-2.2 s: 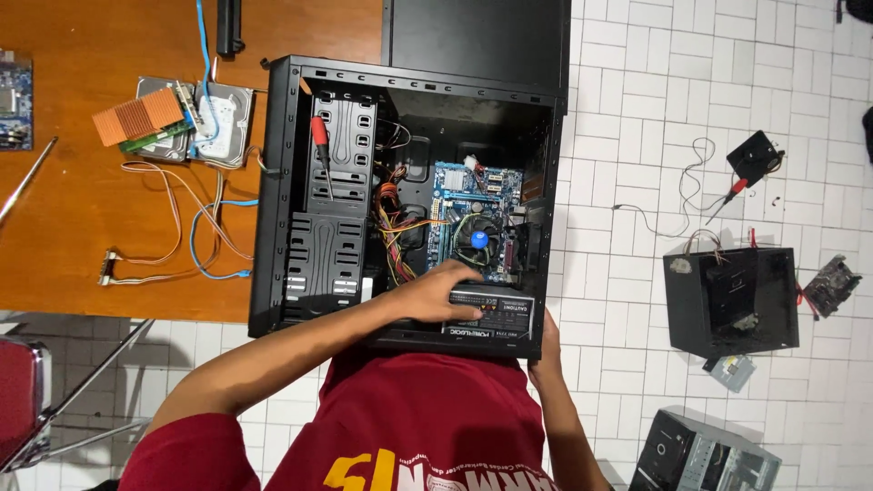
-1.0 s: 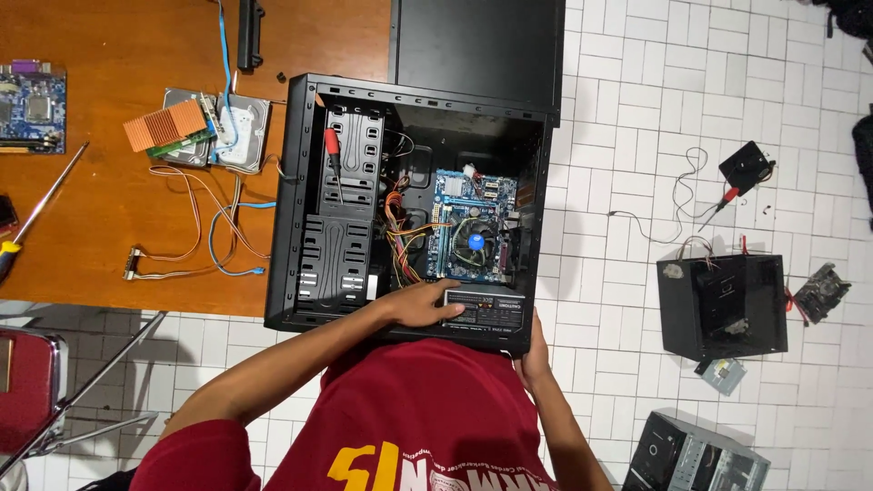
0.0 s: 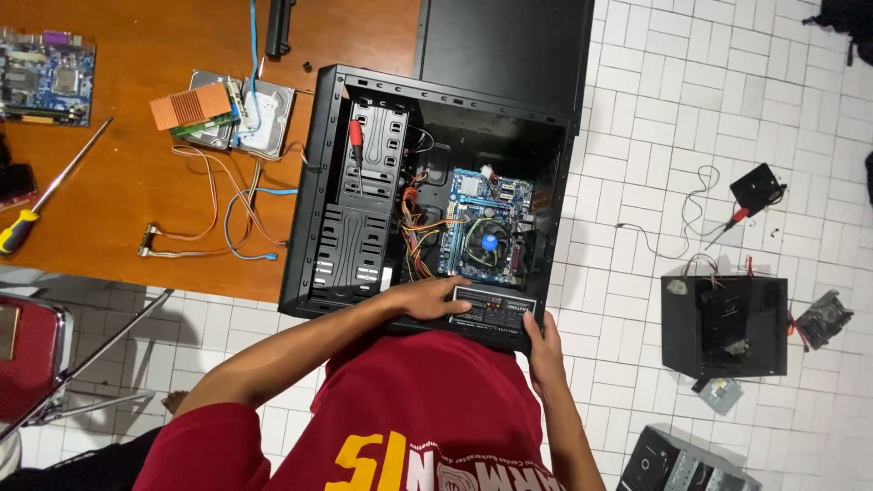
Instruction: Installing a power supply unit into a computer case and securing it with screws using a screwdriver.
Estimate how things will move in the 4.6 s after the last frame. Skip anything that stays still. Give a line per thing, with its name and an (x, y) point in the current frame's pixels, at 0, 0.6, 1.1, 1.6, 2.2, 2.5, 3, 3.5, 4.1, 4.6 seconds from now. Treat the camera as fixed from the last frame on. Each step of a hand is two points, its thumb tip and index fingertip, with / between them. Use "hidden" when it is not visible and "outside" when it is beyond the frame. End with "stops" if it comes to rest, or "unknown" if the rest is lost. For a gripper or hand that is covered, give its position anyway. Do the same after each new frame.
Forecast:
black power supply unit: (492, 310) (494, 315) (489, 316) (488, 306) (480, 300) (481, 299) (488, 300) (473, 319) stops
left hand: (467, 310)/(468, 291) (466, 309)/(466, 284) (202, 224)/(215, 223) (294, 268)/(277, 246) (302, 233)/(297, 226) (300, 231)/(298, 228) (290, 227)/(293, 228) (313, 235)/(322, 239) (257, 188)/(262, 187) (367, 180)/(350, 170)
right hand: (527, 316)/(525, 309) (521, 318)/(529, 313) (504, 310)/(527, 284) (457, 305)/(492, 299) (457, 300)/(491, 293) (458, 298)/(492, 292) (460, 298)/(496, 292) (339, 258)/(339, 236) (399, 255)/(400, 245) (409, 251)/(411, 242)

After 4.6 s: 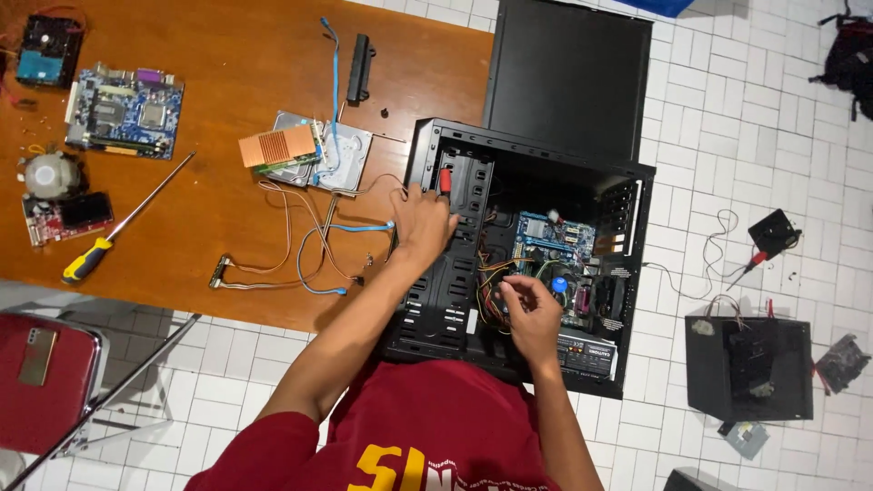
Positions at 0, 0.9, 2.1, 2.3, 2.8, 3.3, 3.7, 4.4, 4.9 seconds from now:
red-handled screwdriver: (445, 192) (493, 217) (523, 259) (541, 265) (607, 314) (625, 313) (632, 305) (623, 316) (634, 331)
small silver screw: hidden hidden (536, 308) (555, 314) (569, 318) (584, 321) (596, 324) (599, 323) (611, 318)
left hand: (455, 216)/(441, 207) (500, 240)/(501, 240) (530, 283)/(528, 282) (548, 292)/(546, 290) (601, 338)/(600, 337) (606, 328)/(607, 315) (603, 334)/(594, 302) (603, 331)/(598, 306) (566, 373)/(548, 325)
right hand: (504, 286)/(505, 278) (504, 288)/(511, 275) (538, 317)/(547, 311) (553, 329)/(564, 315) (626, 316)/(623, 293) (644, 313)/(646, 301) (658, 303)/(656, 294) (636, 321)/(638, 310) (648, 334)/(645, 328)

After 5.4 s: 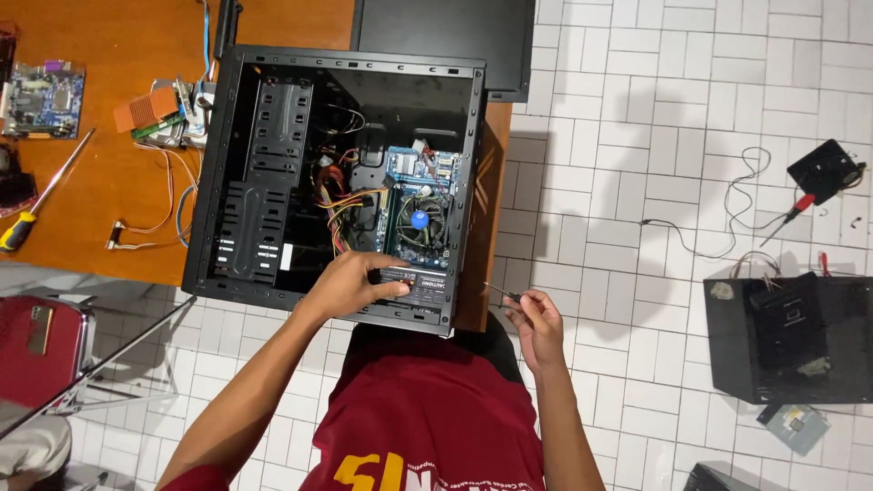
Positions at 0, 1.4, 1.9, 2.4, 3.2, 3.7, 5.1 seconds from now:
small silver screw: (487, 285) (462, 279) stops
left hand: (403, 295)/(404, 271) (406, 341)/(409, 270) stops
right hand: (525, 300)/(526, 296) (508, 293)/(514, 285) (508, 291)/(513, 284) (513, 291)/(511, 289) (511, 295)/(517, 289) (511, 296)/(517, 290) (514, 292)/(525, 291)

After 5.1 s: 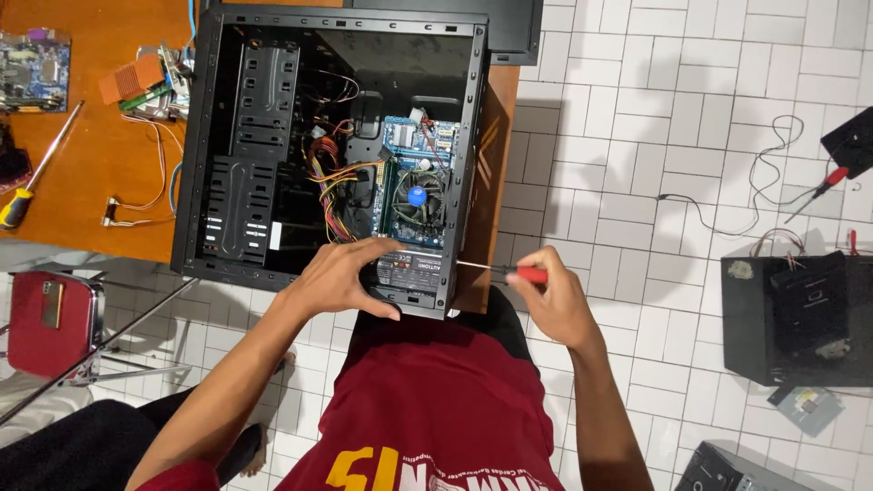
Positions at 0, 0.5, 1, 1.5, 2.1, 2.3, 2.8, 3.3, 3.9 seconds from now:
right hand: (511, 277)/(523, 276) (514, 271)/(523, 282) (522, 262)/(520, 282) (521, 254)/(519, 293) (508, 272)/(515, 266) (513, 262)/(522, 283) (516, 258)/(519, 292) (516, 257)/(526, 284) (511, 271)/(514, 268)

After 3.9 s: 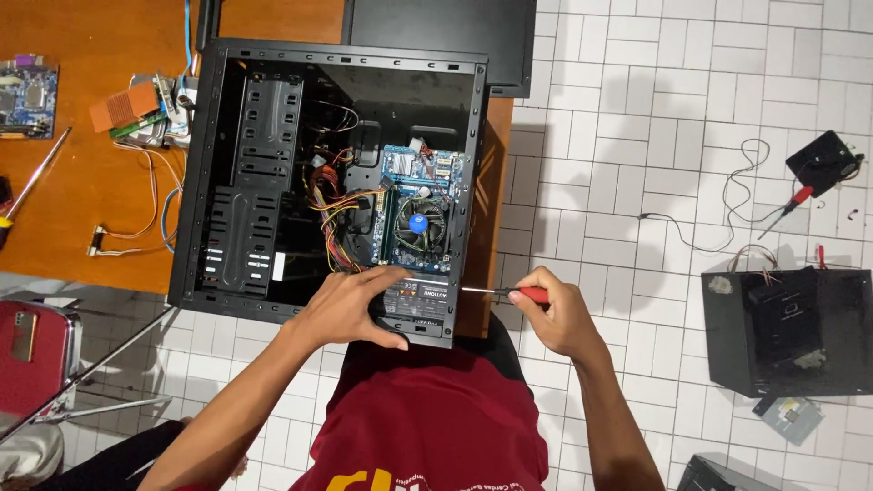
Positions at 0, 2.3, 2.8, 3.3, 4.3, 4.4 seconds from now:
black power supply unit: (416, 297) (442, 302) stops
red-handled screwdriver: (506, 292) (482, 245) (468, 219) (477, 222) (464, 237) (463, 240)
left hand: (404, 349)/(405, 274) outside unknown
right hand: (514, 294)/(516, 291) (493, 249)/(485, 254) (475, 220)/(474, 227) (475, 225)/(475, 230) (456, 236)/(461, 241) (453, 239)/(461, 245)

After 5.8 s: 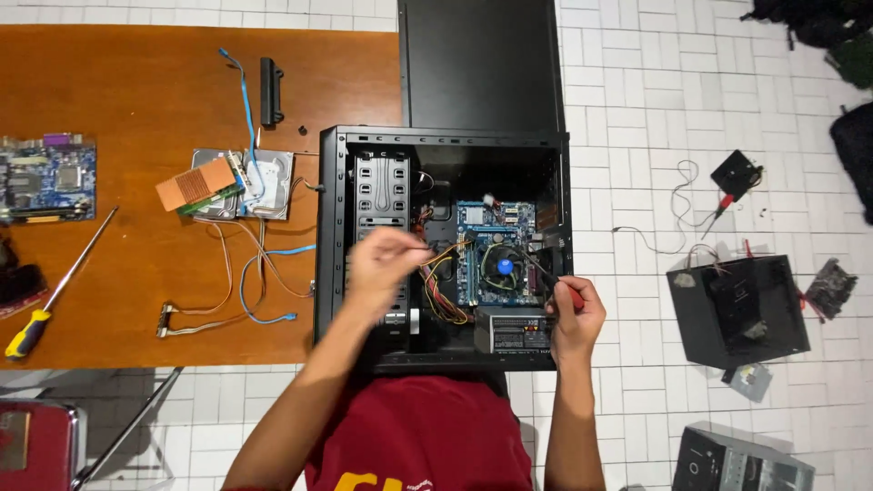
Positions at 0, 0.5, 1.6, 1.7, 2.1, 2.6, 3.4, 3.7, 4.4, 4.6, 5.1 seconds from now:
red-handled screwdriver: (558, 284) (617, 322) (634, 310) (630, 308) (621, 308) (629, 311) (622, 354) (615, 356) (614, 354) (609, 352) (607, 355)
small silver screw: (430, 250) (560, 296) (586, 294) (582, 291) (583, 294) (588, 295) (583, 353) (577, 355) (578, 354) (573, 353) (568, 352)
left hand: (443, 256)/(434, 244) (553, 286)/(544, 273) (579, 296)/(565, 284) (577, 296)/(563, 283) (577, 302)/(565, 285) (572, 309)/(551, 274) (566, 381)/(537, 308) (566, 380)/(536, 311) (566, 378)/(538, 312) (564, 372)/(539, 310) (561, 371)/(536, 311)
right hand: (559, 284)/(557, 283) (615, 325)/(620, 318) (635, 318)/(640, 307) (631, 318)/(637, 307) (622, 323)/(628, 310) (637, 319)/(637, 308) (626, 363)/(626, 353) (621, 364)/(621, 353) (620, 360)/(620, 354) (621, 346)/(626, 358) (615, 361)/(614, 352)

